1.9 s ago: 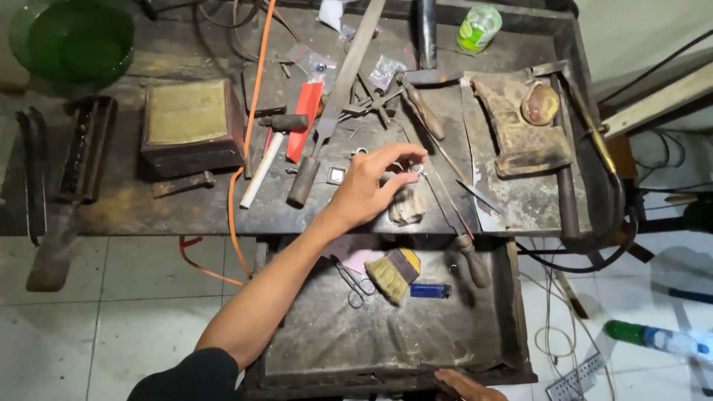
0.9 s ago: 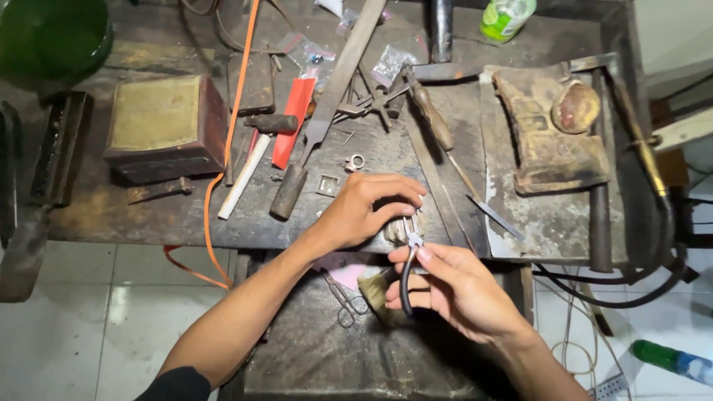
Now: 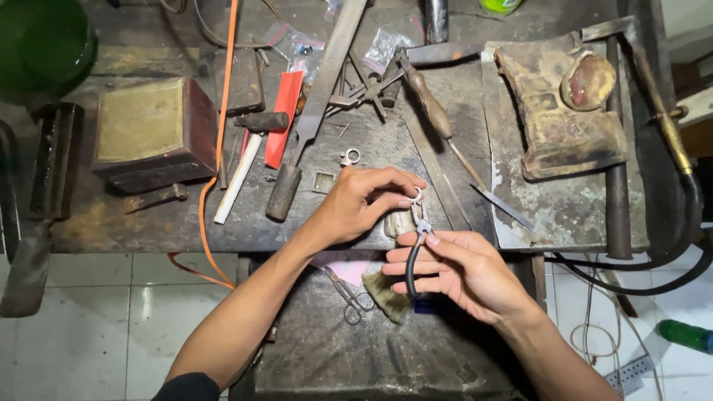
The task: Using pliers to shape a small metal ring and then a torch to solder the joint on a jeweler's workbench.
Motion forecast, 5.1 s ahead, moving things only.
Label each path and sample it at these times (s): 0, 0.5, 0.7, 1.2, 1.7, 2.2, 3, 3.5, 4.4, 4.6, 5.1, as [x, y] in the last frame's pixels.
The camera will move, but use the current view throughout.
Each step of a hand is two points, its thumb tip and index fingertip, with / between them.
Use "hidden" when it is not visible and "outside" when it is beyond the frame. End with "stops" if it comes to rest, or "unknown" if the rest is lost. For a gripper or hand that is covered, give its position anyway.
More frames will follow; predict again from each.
left hand: [414, 200]/[414, 196] [413, 200]/[417, 198] [414, 200]/[418, 201] [414, 201]/[417, 202] [413, 201]/[416, 201] [414, 202]/[417, 203] [415, 203]/[420, 198] [414, 202]/[426, 185] [417, 198]/[423, 184] [409, 188]/[419, 164] [410, 189]/[421, 171]
right hand: [430, 241]/[399, 244] [429, 237]/[401, 246] [429, 233]/[403, 248] [428, 231]/[409, 250] [430, 230]/[415, 251] [429, 230]/[415, 251] [429, 231]/[415, 253] [429, 230]/[413, 254] [419, 241]/[403, 250] [421, 247]/[392, 248] [432, 233]/[403, 236]

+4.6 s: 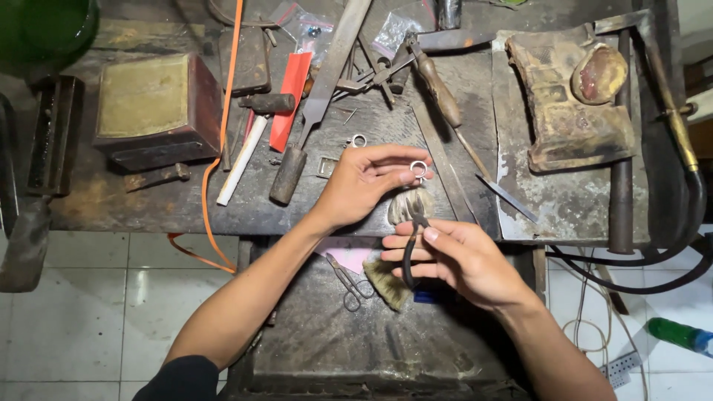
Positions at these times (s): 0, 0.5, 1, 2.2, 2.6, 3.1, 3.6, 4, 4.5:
black-handled pliers: [416, 234] [424, 224] [430, 225] [429, 224] [431, 222] [433, 223] [433, 223] [432, 223] [425, 224]
left hand: [417, 175]/[427, 151] [417, 177]/[429, 159] [419, 182]/[429, 156] [421, 179]/[426, 167] [422, 179]/[427, 168] [421, 179]/[430, 167] [421, 180]/[426, 170] [421, 182]/[425, 172] [419, 181]/[427, 157]
right hand: [426, 235]/[396, 235] [437, 221]/[407, 224] [439, 220]/[413, 228] [436, 218]/[412, 228] [436, 216]/[418, 231] [436, 217]/[421, 232] [436, 217]/[423, 232] [437, 217]/[423, 234] [431, 221]/[407, 223]

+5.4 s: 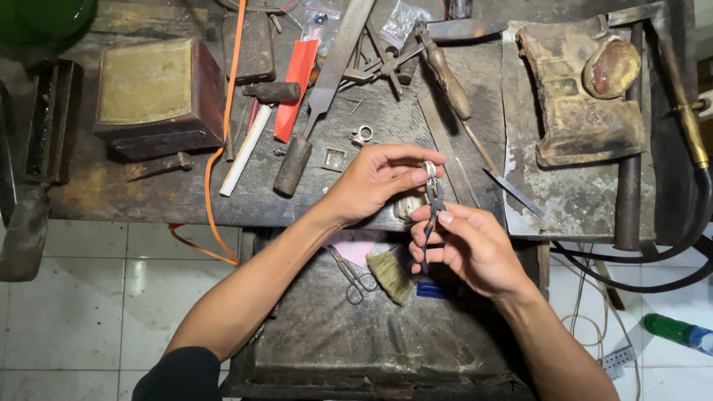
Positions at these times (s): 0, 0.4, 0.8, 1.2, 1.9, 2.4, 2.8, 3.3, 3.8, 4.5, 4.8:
right hand: [441, 217]/[411, 215] [441, 219]/[411, 220] [445, 217]/[415, 222] [440, 216]/[417, 225] [441, 215]/[421, 228] [441, 216]/[426, 232] [437, 215]/[420, 230] [441, 214]/[415, 223] [441, 214]/[419, 227] [442, 216]/[426, 230] [438, 215]/[418, 226]

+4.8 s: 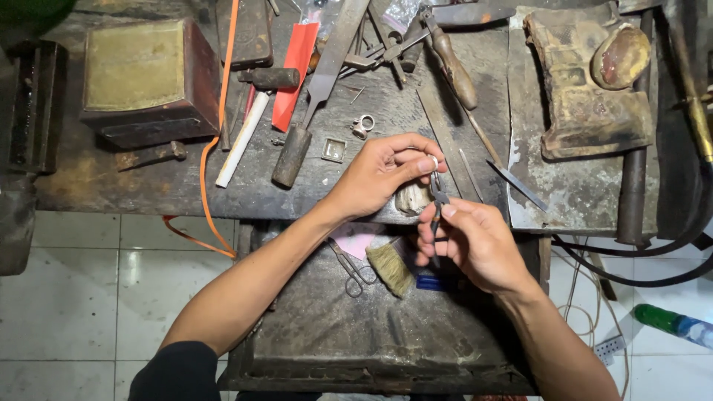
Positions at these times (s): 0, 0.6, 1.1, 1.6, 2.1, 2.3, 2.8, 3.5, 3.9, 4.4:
small silver ring: [433, 164] [435, 164] [436, 163] [434, 159] [430, 171] [434, 175] [439, 173] [440, 177] [440, 178] [434, 176]

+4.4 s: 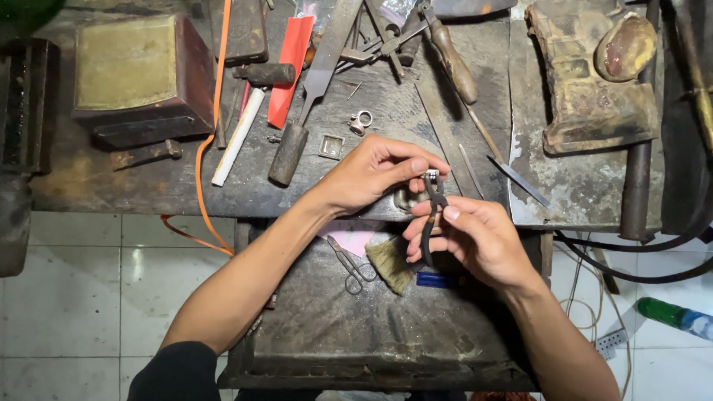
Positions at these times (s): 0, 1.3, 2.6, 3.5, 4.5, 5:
small silver ring: [431, 174] [429, 156] [481, 145] [583, 109] stops
black-handled pliers: [435, 214] [492, 196] hidden [487, 172] stops
brass soldering torch: [700, 91] [700, 91] [700, 91] [700, 91] outside [698, 253]
left hand: [430, 161]/[447, 159] [425, 164]/[426, 148] [433, 175]/[443, 147] [428, 167]/[439, 149] [488, 253]/[492, 239] outside
right hand: [448, 213]/[417, 213] [501, 197]/[480, 178] [497, 150]/[497, 149] [591, 126]/[599, 122] outside [653, 285]/[668, 288]

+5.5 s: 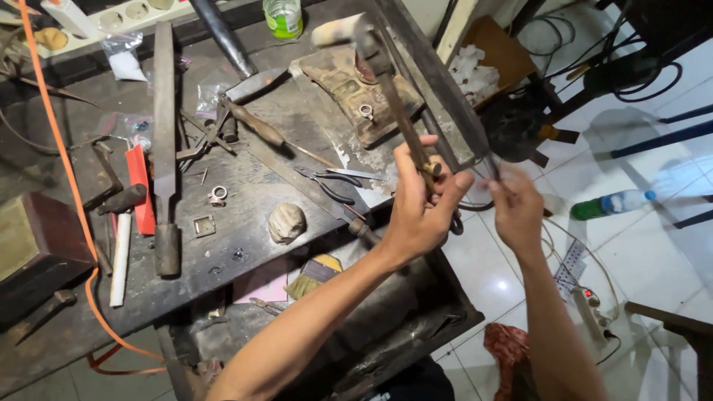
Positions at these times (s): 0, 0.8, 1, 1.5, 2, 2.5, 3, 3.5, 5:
brass soldering torch: [421, 156] [443, 146] [446, 150] [437, 148] [425, 148] [446, 135] [452, 193] [448, 215] [439, 210]
blue lighter: [355, 282] [355, 282] [355, 282] [355, 282] [355, 282] [355, 282] [355, 282] [349, 285] [434, 145]
left hand: [469, 175]/[438, 144] [468, 150]/[460, 138] [470, 151]/[461, 140] [461, 149]/[448, 137] [452, 151]/[443, 146] [474, 162]/[442, 119] [461, 213]/[462, 176] [464, 240]/[458, 207] [466, 245]/[460, 230]
right hand: [494, 178]/[497, 164] [475, 221]/[467, 217] [485, 221]/[476, 219] [479, 222]/[472, 219] [464, 218]/[461, 220] [470, 215]/[464, 222] [469, 271]/[477, 264] [371, 289]/[358, 281] [424, 143]/[424, 157]

